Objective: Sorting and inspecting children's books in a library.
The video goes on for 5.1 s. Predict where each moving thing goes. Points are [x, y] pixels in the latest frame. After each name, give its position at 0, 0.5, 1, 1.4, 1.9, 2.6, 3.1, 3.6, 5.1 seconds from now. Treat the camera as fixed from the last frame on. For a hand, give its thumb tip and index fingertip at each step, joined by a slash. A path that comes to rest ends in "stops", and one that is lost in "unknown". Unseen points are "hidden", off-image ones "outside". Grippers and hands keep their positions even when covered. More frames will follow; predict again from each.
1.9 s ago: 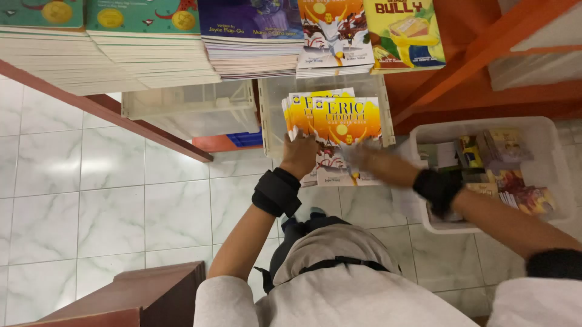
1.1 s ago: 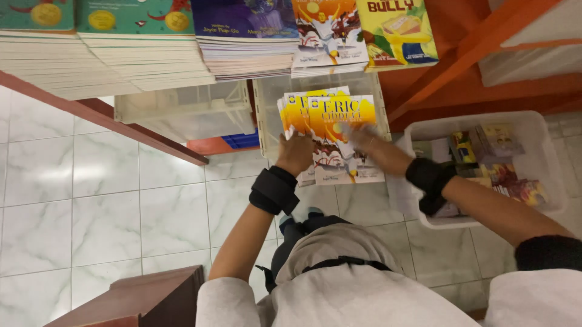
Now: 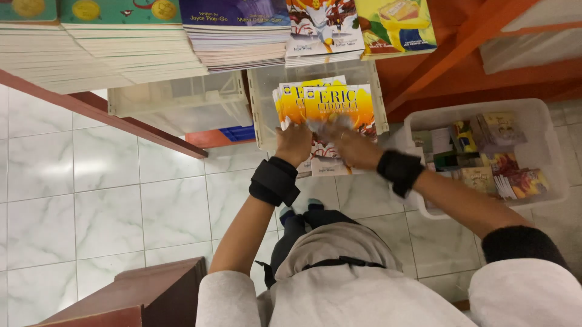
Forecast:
Eric Liddell picture book: [341, 129] [341, 131] [328, 113] [318, 110] [318, 112] [312, 126] [317, 123] [341, 114] [328, 14]
grey cleaning cloth: [323, 128] [365, 105] [344, 88] [339, 108] [343, 101] stops
left hand: [304, 140]/[304, 136] [303, 145]/[304, 137] [331, 114]/[324, 116] [329, 114]/[320, 118] [324, 114]/[323, 119] [245, 143]/[249, 146] [260, 139]/[261, 136] [337, 150]/[333, 131] [323, 78]/[307, 52]
right hand: [343, 147]/[322, 129] [362, 123]/[365, 98] [346, 98]/[339, 86] [331, 130]/[324, 114] [331, 112]/[323, 116] [381, 129]/[375, 115] [383, 124]/[378, 113] [371, 130]/[366, 111] [354, 42]/[365, 38]

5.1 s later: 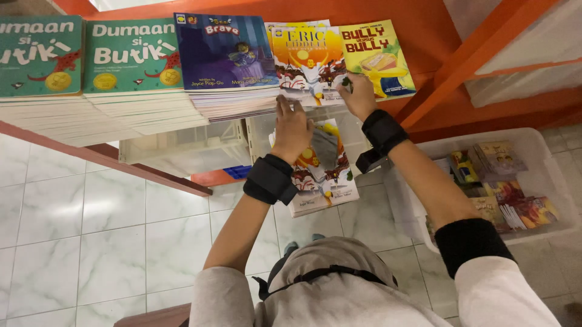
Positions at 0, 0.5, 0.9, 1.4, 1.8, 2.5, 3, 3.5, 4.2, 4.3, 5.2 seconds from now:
Eric Liddell picture book: [311, 66] [315, 68] [314, 73] [326, 69] [312, 66] [312, 63] [306, 64] stops
Eric Liddell picture book: [320, 173] [320, 173] [320, 173] [320, 173] [320, 173] [320, 173] [320, 173] [320, 173] [320, 173] [320, 173] [302, 161]
grey cleaning cloth: [325, 147] [325, 147] [325, 147] [325, 147] [325, 147] [325, 147] [325, 147] [325, 147] [325, 147] [325, 147] [305, 146]
left hand: [309, 121]/[293, 100] [309, 126]/[291, 104] [313, 131]/[297, 109] [302, 121]/[292, 100] [310, 119]/[292, 97] [313, 116]/[297, 95] [301, 114]/[300, 96] [299, 104]/[299, 97] [294, 108]/[296, 101] [291, 118]/[291, 111] [290, 183]/[274, 156]
right hand: [336, 87]/[347, 83] [343, 85]/[351, 74] [348, 86]/[350, 81] [357, 85]/[361, 86] [340, 86]/[351, 85] [345, 79]/[354, 74] [338, 86]/[347, 77] [333, 109]/[323, 87] [330, 109]/[325, 92] [330, 116]/[331, 110] [320, 152]/[313, 139]

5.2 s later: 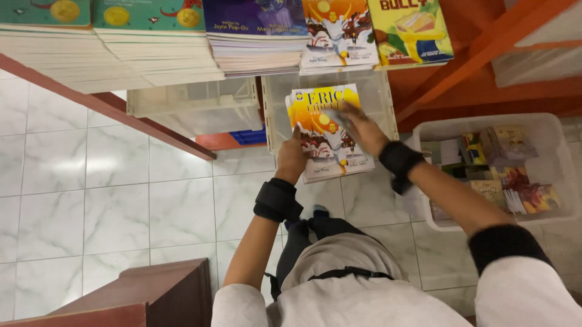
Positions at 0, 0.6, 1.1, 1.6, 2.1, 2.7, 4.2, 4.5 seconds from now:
Eric Liddell picture book: [331, 130] [331, 131] [328, 130] [326, 133] [326, 129] [338, 129] [359, 114] [348, 128]
grey cleaning cloth: [335, 114] [347, 98] [343, 105] [293, 102] [339, 114] [338, 128] [393, 121] [387, 147]
left hand: [310, 154]/[296, 124] [310, 155]/[295, 125] [309, 154]/[293, 124] [311, 154]/[297, 124] [305, 148]/[300, 127] [307, 140]/[313, 137] [346, 150]/[340, 129] [316, 158]/[313, 135]
right hand: [346, 124]/[340, 110] [356, 119]/[348, 95] [354, 130]/[344, 104] [307, 121]/[294, 95] [345, 136]/[343, 113] [338, 153]/[346, 126] [380, 130]/[386, 106] [376, 150]/[378, 144]

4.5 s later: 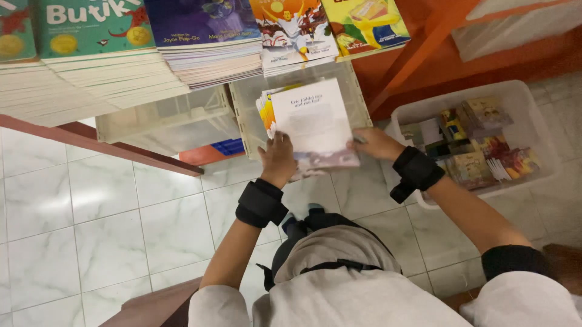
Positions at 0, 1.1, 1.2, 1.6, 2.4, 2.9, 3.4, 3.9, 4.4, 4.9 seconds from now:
Eric Liddell picture book: [315, 125] [309, 136] [308, 138] [306, 139] [307, 139] [309, 138] [304, 119] [340, 118] [313, 133] [312, 133]
grey cleaning cloth: [358, 138] [304, 90] [294, 105] [287, 113] [286, 132] [271, 181] [290, 144] [361, 97] [322, 98] [283, 170]
left hand: [293, 160]/[286, 137] [277, 157]/[280, 135] [276, 158]/[278, 134] [279, 161]/[274, 134] [274, 158]/[273, 149] [275, 146]/[273, 152] [300, 140]/[296, 137] [329, 148]/[329, 141] [288, 167]/[282, 131] [287, 169]/[281, 130]
right hand: [349, 143]/[351, 136] [325, 111]/[316, 90] [317, 119]/[303, 99] [319, 132]/[299, 115] [332, 138]/[310, 123] [308, 184]/[285, 176] [306, 147]/[302, 114] [364, 110]/[364, 88] [342, 103]/[332, 81] [325, 173]/[305, 172]

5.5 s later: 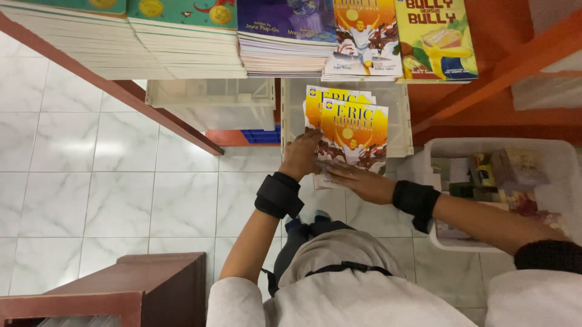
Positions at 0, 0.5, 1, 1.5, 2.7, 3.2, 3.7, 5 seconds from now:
Eric Liddell picture book: [353, 144] [353, 146] [355, 146] [354, 142] [349, 134] [339, 138] [333, 146] [380, 59]
grey cleaning cloth: [330, 170] [331, 128] [402, 125] [424, 132] stops
left hand: [318, 171]/[322, 133] [323, 142]/[321, 132] [324, 147]/[322, 135] [332, 145]/[324, 147] [356, 137]/[356, 140] [278, 143]/[280, 146] [263, 158]/[266, 160] [337, 89]/[340, 67]
right hand: [351, 182]/[327, 170] [345, 150]/[326, 131] [395, 147]/[382, 126] [387, 141]/[390, 143] [360, 149]/[353, 135] [404, 149]/[400, 132] [400, 157]/[397, 149] [414, 78]/[423, 75]

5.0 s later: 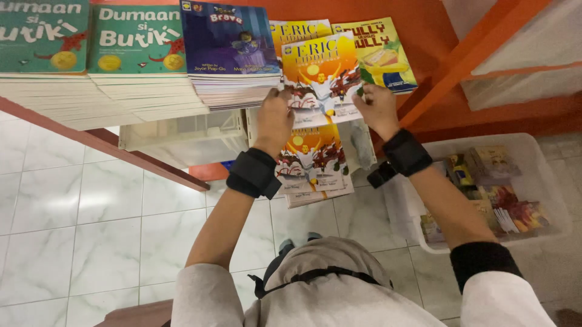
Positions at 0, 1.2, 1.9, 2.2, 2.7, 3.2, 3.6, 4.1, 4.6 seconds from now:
Eric Liddell picture book: [323, 80] [306, 59] [306, 59] [305, 58] [305, 57] [303, 58] [312, 60] stops
grey cleaning cloth: [361, 145] [361, 145] [361, 145] [361, 145] [361, 145] [361, 145] [367, 133] [347, 143] [318, 149]
left hand: [289, 112]/[287, 92] [295, 98]/[294, 88] [294, 86]/[287, 74] [294, 86]/[286, 76] [296, 89]/[294, 84] [299, 96]/[300, 93] [287, 149]/[282, 143] [289, 175]/[279, 160] [291, 174]/[279, 152]
right hand: [355, 93]/[363, 89] [332, 104]/[324, 76] [330, 105]/[322, 73] [329, 103]/[319, 73] [329, 101]/[321, 68] [327, 105]/[329, 73] [360, 155]/[359, 133] [358, 144]/[353, 131] [337, 162]/[322, 143]

